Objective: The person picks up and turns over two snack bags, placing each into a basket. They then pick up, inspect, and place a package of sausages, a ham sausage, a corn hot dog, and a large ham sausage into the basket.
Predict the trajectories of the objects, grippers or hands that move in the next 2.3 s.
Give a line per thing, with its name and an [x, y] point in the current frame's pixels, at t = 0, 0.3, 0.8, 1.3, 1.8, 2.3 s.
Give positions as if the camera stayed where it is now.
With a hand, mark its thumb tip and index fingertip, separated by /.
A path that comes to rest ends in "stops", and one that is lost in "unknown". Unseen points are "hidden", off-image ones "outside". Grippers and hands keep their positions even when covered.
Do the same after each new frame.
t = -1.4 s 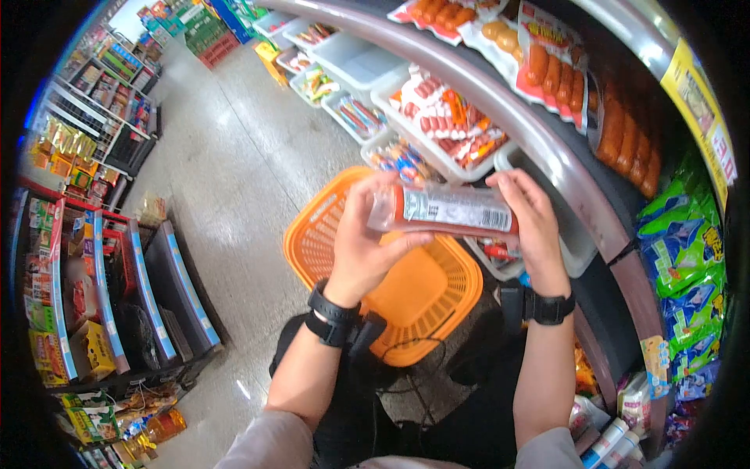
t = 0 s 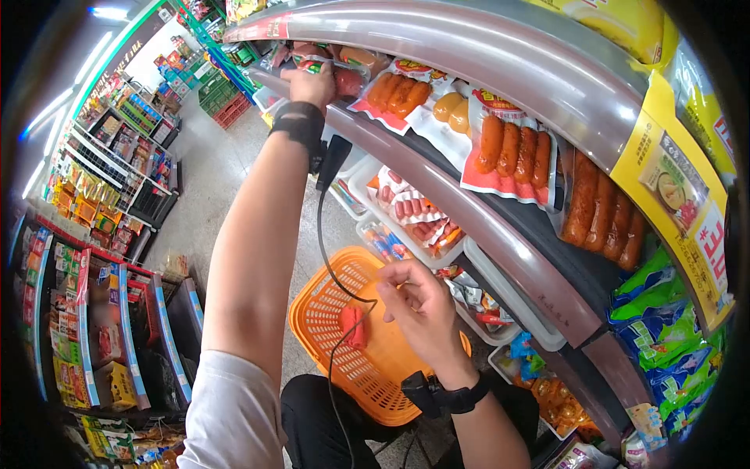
red ham sausage with white and green label: [311, 62] [312, 53] hidden hidden hidden [334, 100]
large orange-brown ham sausage in clear wrap: [361, 57] hidden hidden hidden hidden [403, 282]
left hand: [328, 62]/[294, 67] [349, 64]/[338, 58] [370, 63]/[366, 51] [369, 60]/[364, 48] [365, 64]/[360, 48] [380, 347]/[330, 321]
right hand: [383, 287]/[383, 277] [382, 285]/[382, 283] [405, 295]/[406, 289] [409, 297]/[410, 292] [423, 296]/[424, 290] [496, 285]/[482, 231]

